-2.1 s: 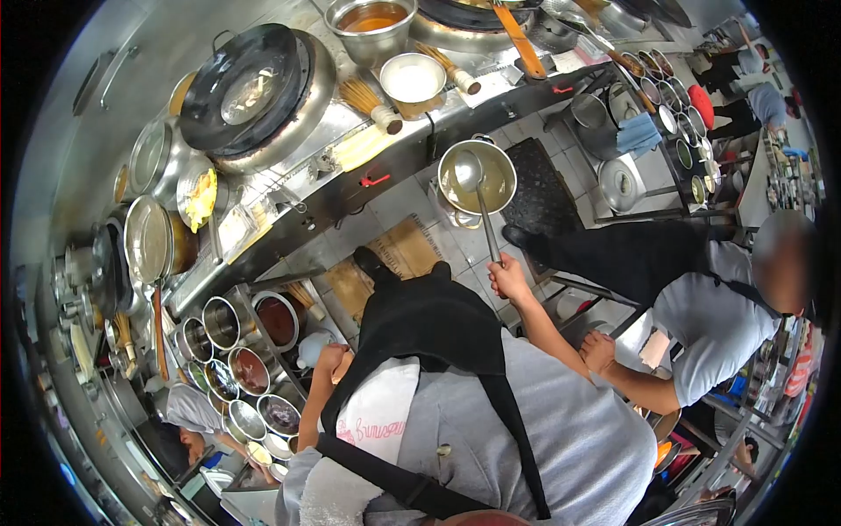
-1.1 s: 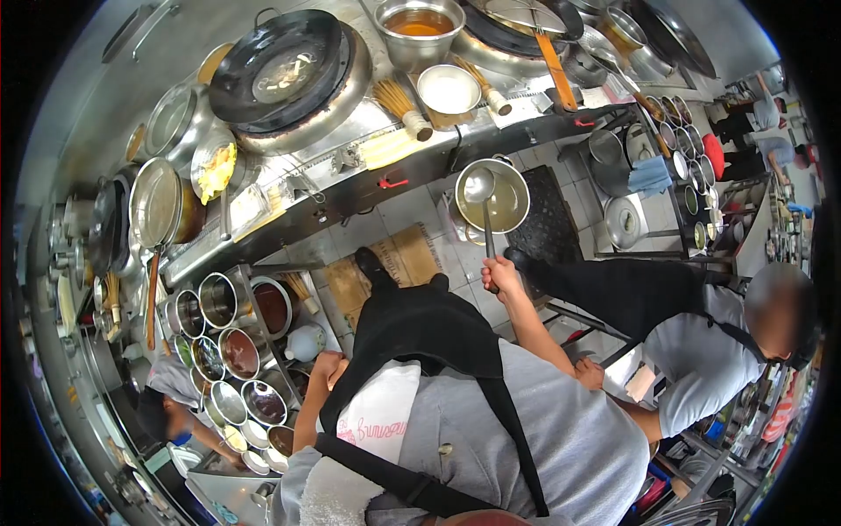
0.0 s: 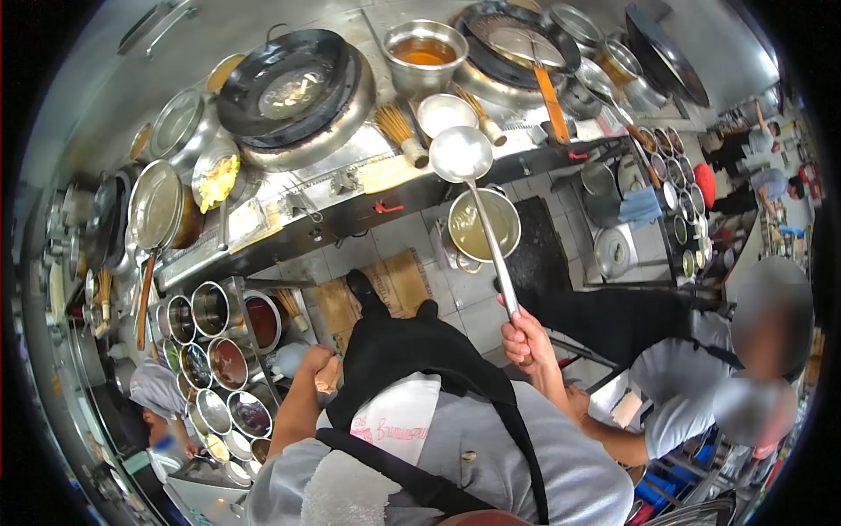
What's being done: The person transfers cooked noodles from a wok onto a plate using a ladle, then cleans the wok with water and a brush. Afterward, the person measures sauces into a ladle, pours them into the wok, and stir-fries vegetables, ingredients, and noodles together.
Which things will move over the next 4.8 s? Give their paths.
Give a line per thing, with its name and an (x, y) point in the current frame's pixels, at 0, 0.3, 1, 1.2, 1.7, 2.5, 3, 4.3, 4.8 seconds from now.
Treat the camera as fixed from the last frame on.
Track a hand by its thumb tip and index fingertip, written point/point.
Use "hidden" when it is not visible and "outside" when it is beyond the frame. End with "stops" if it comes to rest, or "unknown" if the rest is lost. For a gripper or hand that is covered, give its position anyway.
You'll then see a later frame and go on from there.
long steel ladle: (478, 204) (425, 152) (380, 121) (381, 117) (379, 110) (357, 96) (305, 88) (198, 367) (203, 382)
folded orange cloth: (328, 375) (326, 378) (302, 345) (295, 339) (290, 347) (311, 353) (297, 333) (304, 440) (284, 467)
left hand: (334, 356)/(333, 354) (328, 358)/(328, 359) (303, 325)/(306, 327) (299, 320)/(302, 320) (293, 331)/(295, 332) (309, 332)/(310, 334) (298, 308)/(306, 320) (288, 438)/(277, 417) (273, 466)/(259, 440)
right hand: (515, 313)/(501, 298) (480, 266)/(463, 250) (422, 238)/(416, 220) (410, 237)/(409, 219) (404, 231)/(406, 210) (406, 196)/(408, 175) (354, 172)/(354, 158) (251, 340)/(239, 340) (257, 364)/(250, 359)

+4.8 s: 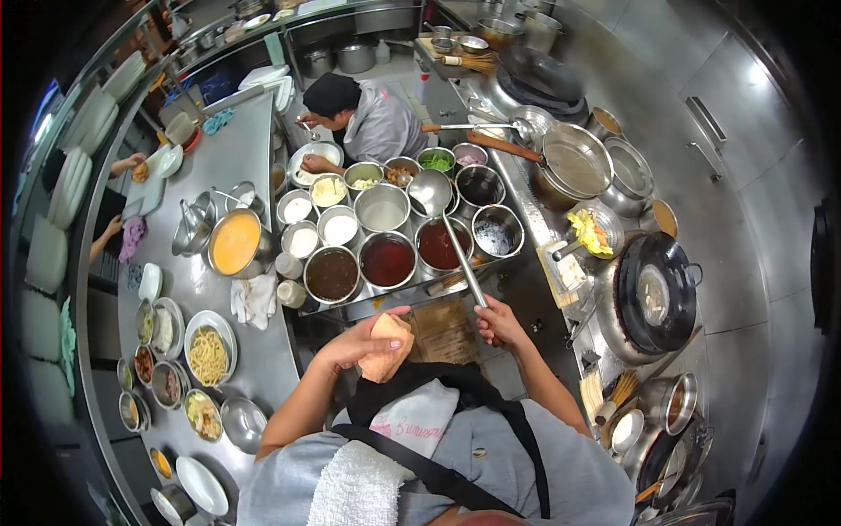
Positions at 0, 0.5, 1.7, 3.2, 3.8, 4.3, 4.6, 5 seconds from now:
long steel ladle: (448, 229) (546, 231) (666, 329) (538, 254) (629, 273) (673, 329) (670, 322) (607, 263)
folded orange cloth: (386, 347) (443, 321) (511, 324) (456, 329) (487, 334) (496, 327) (487, 325) (468, 322)
left hand: (401, 345)/(408, 312) (460, 340)/(476, 304) (527, 332)/(531, 302) (470, 343)/(476, 309) (494, 351)/(505, 317) (506, 346)/(511, 312) (497, 341)/(502, 308) (480, 338)/(481, 304)
right hand: (478, 309)/(474, 295) (548, 341)/(537, 322) (631, 371)/(640, 363) (529, 362)/(537, 341) (599, 366)/(599, 349) (639, 364)/(648, 357) (633, 369)/(643, 360) (593, 342)/(591, 337)

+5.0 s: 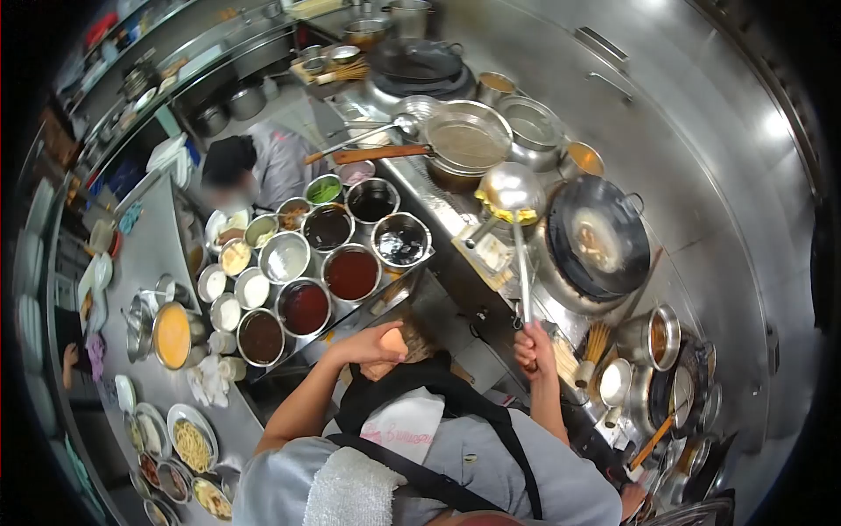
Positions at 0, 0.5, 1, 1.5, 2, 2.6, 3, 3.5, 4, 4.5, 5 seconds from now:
long steel ladle: (518, 237) (385, 230) (396, 225) (404, 226) (537, 215) (615, 269) (616, 276) (618, 261) (426, 272) (425, 265) (568, 242)
folded orange cloth: (389, 347) (345, 368) (339, 370) (350, 369) (394, 357) (421, 341) (385, 359) (347, 378) (311, 414) (310, 432) (326, 397)
left hand: (404, 361)/(399, 323) (358, 372)/(352, 340) (351, 377)/(344, 342) (364, 379)/(356, 342) (408, 373)/(406, 336) (432, 353)/(422, 325) (367, 389)/(363, 395) (360, 374)/(357, 365) (324, 410)/(313, 413) (323, 421)/(319, 428) (341, 392)/(337, 400)
right hand: (529, 324)/(526, 319) (422, 303)/(420, 282) (425, 307)/(423, 288) (433, 310)/(431, 290) (540, 321)/(534, 305) (598, 331)/(602, 320) (603, 318)/(610, 307) (591, 328)/(593, 315) (450, 369)/(455, 343) (450, 365)/(451, 342) (556, 347)/(555, 329)

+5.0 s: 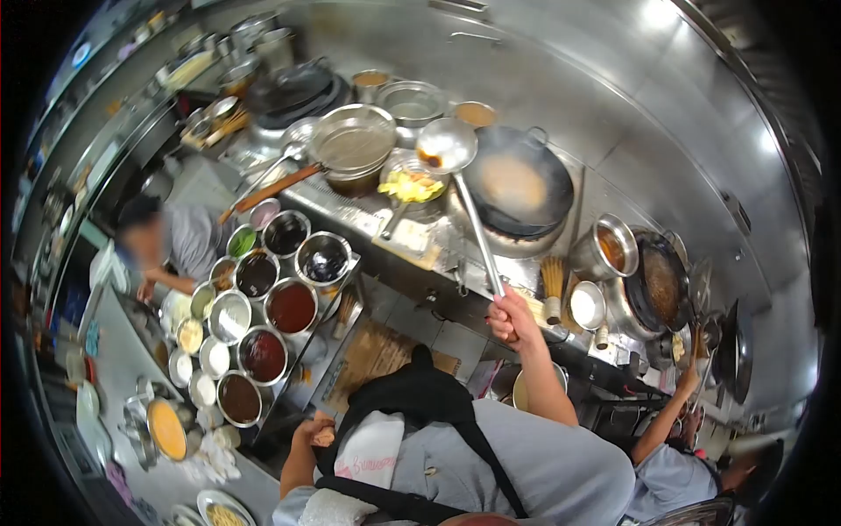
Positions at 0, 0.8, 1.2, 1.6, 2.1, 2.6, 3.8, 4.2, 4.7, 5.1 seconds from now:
long steel ladle: (467, 195) (552, 198) (557, 216) (440, 262) (187, 398) (239, 428) (218, 405) (238, 414) (238, 424) (237, 422)
folded orange cloth: (322, 431) (345, 404) (358, 365) (378, 380) (252, 478) (287, 498) (261, 462) (283, 475) (290, 481) (290, 479)
small metal seasoning spoon: hidden hidden hidden hidden hidden hidden (183, 325) (204, 350) (209, 352) (191, 341)
left hand: (333, 421)/(333, 430) (352, 399)/(347, 401) (370, 363)/(366, 361) (389, 390)/(387, 361) (263, 470)/(240, 458) (297, 489)/(285, 487) (267, 449)/(258, 453) (291, 463)/(281, 465) (299, 468)/(288, 472) (297, 466)/(287, 469)
right hand: (497, 297)/(490, 280) (547, 254)/(547, 245) (560, 271)/(563, 269) (391, 381)/(389, 365) (260, 376)/(255, 369) (184, 331)/(185, 328) (176, 305)/(182, 315) (198, 344)/(208, 345) (199, 344)/(207, 349) (180, 332)/(190, 339)

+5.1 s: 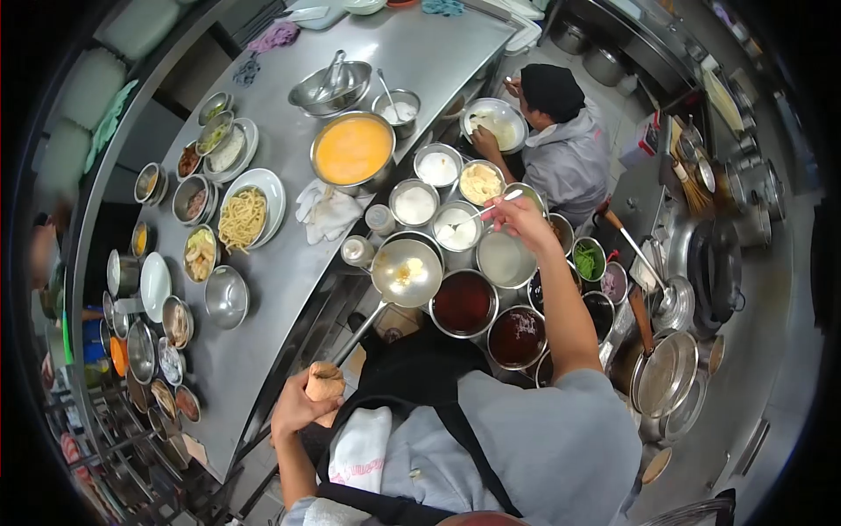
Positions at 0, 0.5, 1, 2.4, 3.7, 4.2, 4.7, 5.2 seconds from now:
long steel ladle: (384, 305) (375, 316) (382, 303) (260, 266) (260, 280) (541, 468) outside outside
folded orange cloth: (325, 387) (324, 402) (330, 385) (239, 337) (219, 341) (462, 455) outside (491, 448)
small metal seasoning spoon: (481, 212) (426, 199) (453, 199) hidden hidden hidden hidden hidden
condiment bottle: (356, 251) (356, 251) (356, 251) (318, 296) hidden hidden hidden hidden
left hand: (343, 403)/(334, 377) (339, 418)/(332, 394) (346, 399)/(337, 376) (246, 347)/(242, 324) (228, 358)/(229, 328) (458, 473)/(476, 454) outside (504, 455)/(500, 451)
right hand: (492, 197)/(483, 206) (436, 185)/(431, 194) (475, 184)/(469, 193) (299, 263)/(315, 268) (375, 292)/(400, 272) (407, 446)/(416, 428) outside outside

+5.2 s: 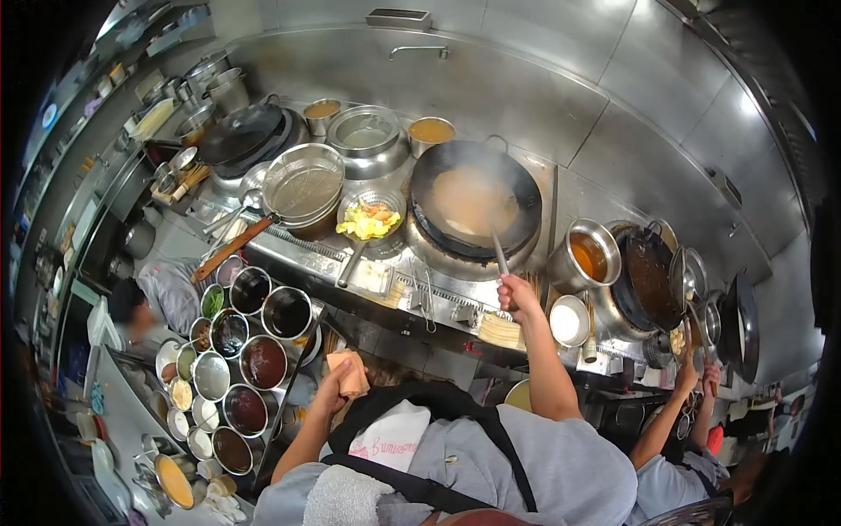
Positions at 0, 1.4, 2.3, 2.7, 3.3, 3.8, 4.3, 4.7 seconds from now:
long steel ladle: (495, 239) (497, 233) (484, 237) (477, 239) (509, 216) (523, 210) (511, 214) (497, 239)
folded orange cloth: (348, 373) (288, 511) outside (223, 506) (406, 219) (391, 239) (374, 262) (291, 432)
steel noodle bowl: outside outside outside (165, 464) (437, 189) (478, 144) (401, 205) (317, 375)
yellow noodles: outside outside outside (167, 464) (421, 190) (468, 205) stops
left hand: (349, 360)/(358, 359) (264, 509)/(269, 503) outside (189, 497)/(190, 490) (416, 194)/(413, 194) (464, 158)/(459, 154) (374, 229)/(369, 234) (291, 399)/(290, 404)
right hand: (504, 276)/(499, 277) (489, 288)/(490, 291) (463, 286)/(463, 288) (479, 283)/(484, 286) (515, 302)/(514, 300) (520, 279)/(520, 270) (525, 289)/(527, 274) (518, 294)/(518, 290)

